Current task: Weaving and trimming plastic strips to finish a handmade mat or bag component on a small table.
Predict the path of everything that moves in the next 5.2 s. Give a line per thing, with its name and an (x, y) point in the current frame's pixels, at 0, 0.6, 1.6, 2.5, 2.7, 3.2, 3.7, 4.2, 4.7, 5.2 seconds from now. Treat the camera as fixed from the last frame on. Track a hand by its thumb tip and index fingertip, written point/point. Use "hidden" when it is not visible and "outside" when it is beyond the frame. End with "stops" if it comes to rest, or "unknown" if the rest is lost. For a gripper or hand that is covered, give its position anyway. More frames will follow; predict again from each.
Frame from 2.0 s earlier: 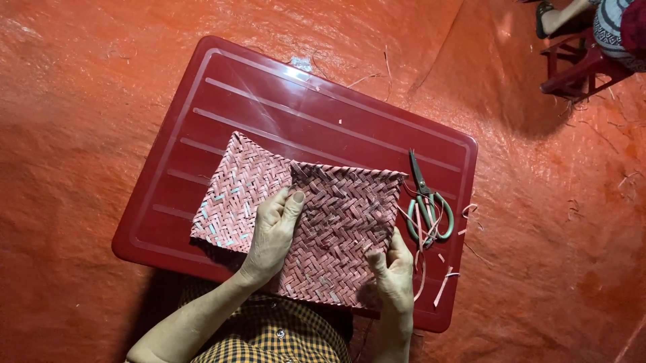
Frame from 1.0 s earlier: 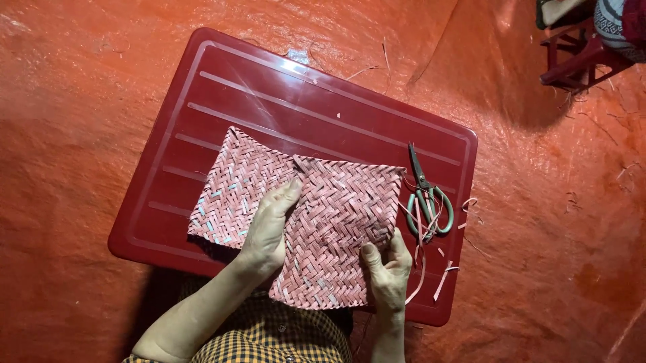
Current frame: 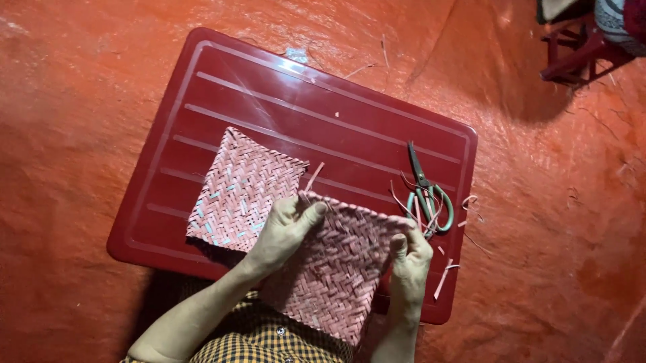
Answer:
plain pink woven mat: (333, 267) (340, 262) (351, 267) (341, 254) (356, 249) (349, 241) (348, 244) (347, 238) (349, 229) (355, 206)
left hand: (324, 207)/(314, 230) (333, 208)/(334, 177) (348, 205)/(350, 215) (348, 189)/(351, 195) (342, 175)/(345, 164) (349, 183)/(349, 196) (347, 191)/(351, 201) (340, 178)/(342, 192) (327, 160)/(319, 182) (321, 157)/(319, 182)
right hand: (401, 240)/(382, 229) (398, 232)/(389, 245) (387, 235)/(385, 254) (366, 231)/(383, 216) (386, 226)/(415, 204) (382, 218)/(426, 199) (366, 215)/(369, 205) (383, 216)/(389, 202) (379, 242)/(396, 215) (374, 242)/(405, 221)

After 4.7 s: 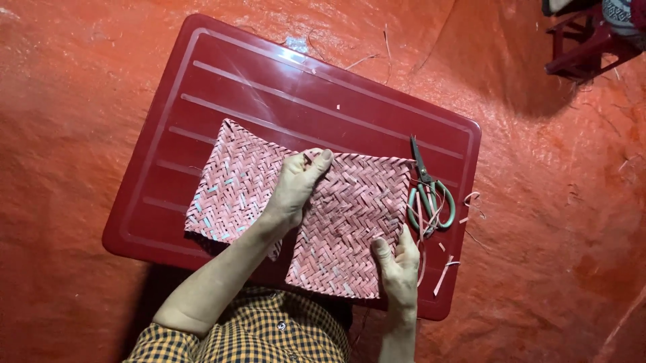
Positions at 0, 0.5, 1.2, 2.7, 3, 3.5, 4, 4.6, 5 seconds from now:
plain pink woven mat: (349, 224) (356, 200) (365, 180) (356, 190) (359, 185) (353, 178) (386, 182) (370, 173) (377, 176)
left hand: (327, 154)/(319, 176) (320, 150)/(319, 176) (319, 132)/(321, 159) (343, 118)/(333, 135) (343, 116)/(335, 136) (337, 108)/(319, 129) (334, 114)/(350, 119) (338, 160)/(346, 150) (324, 158)/(334, 150)
right hand: (379, 237)/(397, 209) (374, 238)/(405, 216) (333, 249)/(342, 224) (328, 239)/(324, 267) (326, 246)/(319, 271) (331, 246)/(326, 252) (365, 230)/(360, 233) (374, 237)/(378, 247) (380, 232)/(374, 241)

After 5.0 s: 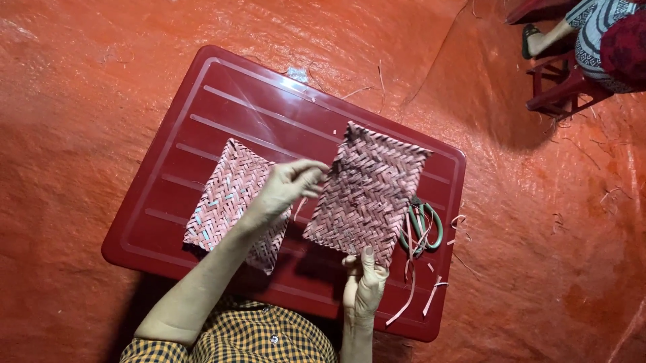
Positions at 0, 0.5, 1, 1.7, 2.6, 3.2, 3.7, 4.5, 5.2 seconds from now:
plain pink woven mat: (367, 196) (367, 209) (348, 221) (348, 219) (334, 233) stops
pink woven mat with blue strands: (234, 202) (234, 202) (241, 200) (255, 179) (318, 235) (317, 243) (326, 233) (218, 178) (232, 193)
left hand: (319, 176)/(328, 169) (222, 165)/(214, 152) (223, 171)/(224, 171) (217, 157)/(215, 151) (283, 199)/(285, 200) (287, 210)/(290, 208) (287, 217)/(289, 213) (186, 169)/(161, 175) (188, 212)/(184, 200)
right hand: (369, 249)/(363, 258) (376, 259)/(369, 269) (361, 266)/(352, 274) (368, 275)/(365, 276) (358, 246)/(365, 233) (360, 227)/(389, 207) (381, 222)/(372, 233) (392, 245)/(395, 238) (408, 275)/(411, 266)

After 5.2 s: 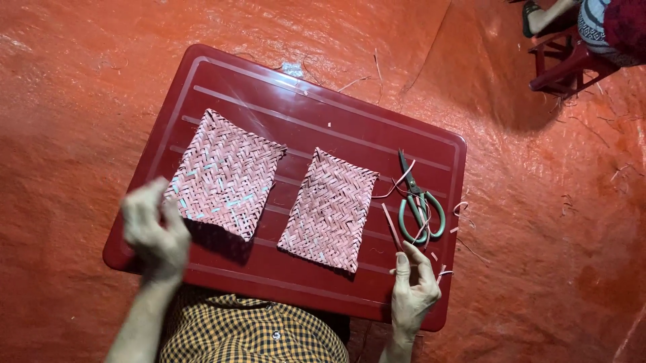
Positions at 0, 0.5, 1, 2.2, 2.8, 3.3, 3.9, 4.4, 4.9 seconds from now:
scissors with pale green handles: (416, 197) (416, 197) (417, 196) (362, 155) (312, 139) stops
left hand: (172, 195)/(168, 183) (274, 253)/(277, 245) (277, 255)/(279, 252) (285, 261)/(290, 257) (289, 256)/(290, 254) (288, 256)/(290, 253) (284, 258)/(285, 253) (281, 261)/(286, 251) (284, 261)/(287, 257)
right hand: (401, 253)/(405, 245) (399, 251)/(411, 240) (415, 233)/(433, 228) (369, 185)/(373, 172) (324, 164)/(328, 151) (326, 166)/(329, 157) (383, 251)/(366, 287) unknown

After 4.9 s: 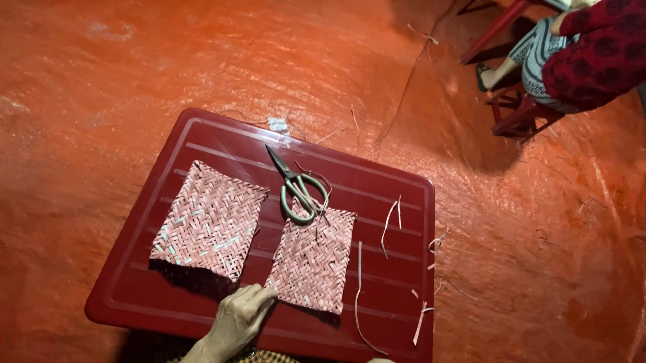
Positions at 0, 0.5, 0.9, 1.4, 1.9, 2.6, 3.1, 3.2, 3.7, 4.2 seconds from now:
plain pink woven mat: (313, 257) (313, 257) (313, 257) (313, 257) (313, 257) (313, 257) (313, 257) (313, 257) (314, 259) (347, 273)
scissors with pale green handles: (295, 182) (295, 182) (295, 182) (295, 182) (295, 182) (295, 182) (285, 177) (280, 177) stops
bunch of pink strip offcuts: (390, 222) (393, 217) (404, 209) (428, 223) (353, 303) (416, 299) (409, 290) (414, 284) (350, 282) (385, 303)
left hand: (272, 299)/(275, 295) (271, 297)/(277, 290) (272, 297)/(276, 291) (271, 298)/(274, 293) (291, 294)/(296, 285) (318, 203)/(318, 198) (304, 193)/(314, 191) (301, 190)/(312, 187) (301, 191)/(308, 187) (292, 174)/(298, 174)

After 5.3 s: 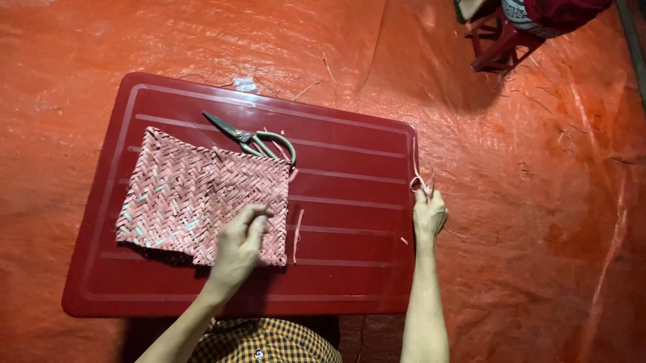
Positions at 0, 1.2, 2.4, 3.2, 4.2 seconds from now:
scissors with pale green handles: (249, 139) (249, 139) (249, 139) (246, 140) (309, 155)
bunch of pink strip offcuts: (421, 182) (357, 225) (444, 193) hidden hidden
left hand: (264, 219)/(276, 215) (330, 243)/(332, 235) (222, 232)/(230, 218) (223, 198)/(225, 199) (219, 167)/(221, 156)
right hand: (419, 189)/(424, 196) (350, 242)/(346, 240) (390, 223)/(383, 225) (294, 157)/(290, 148) (342, 182)/(341, 173)

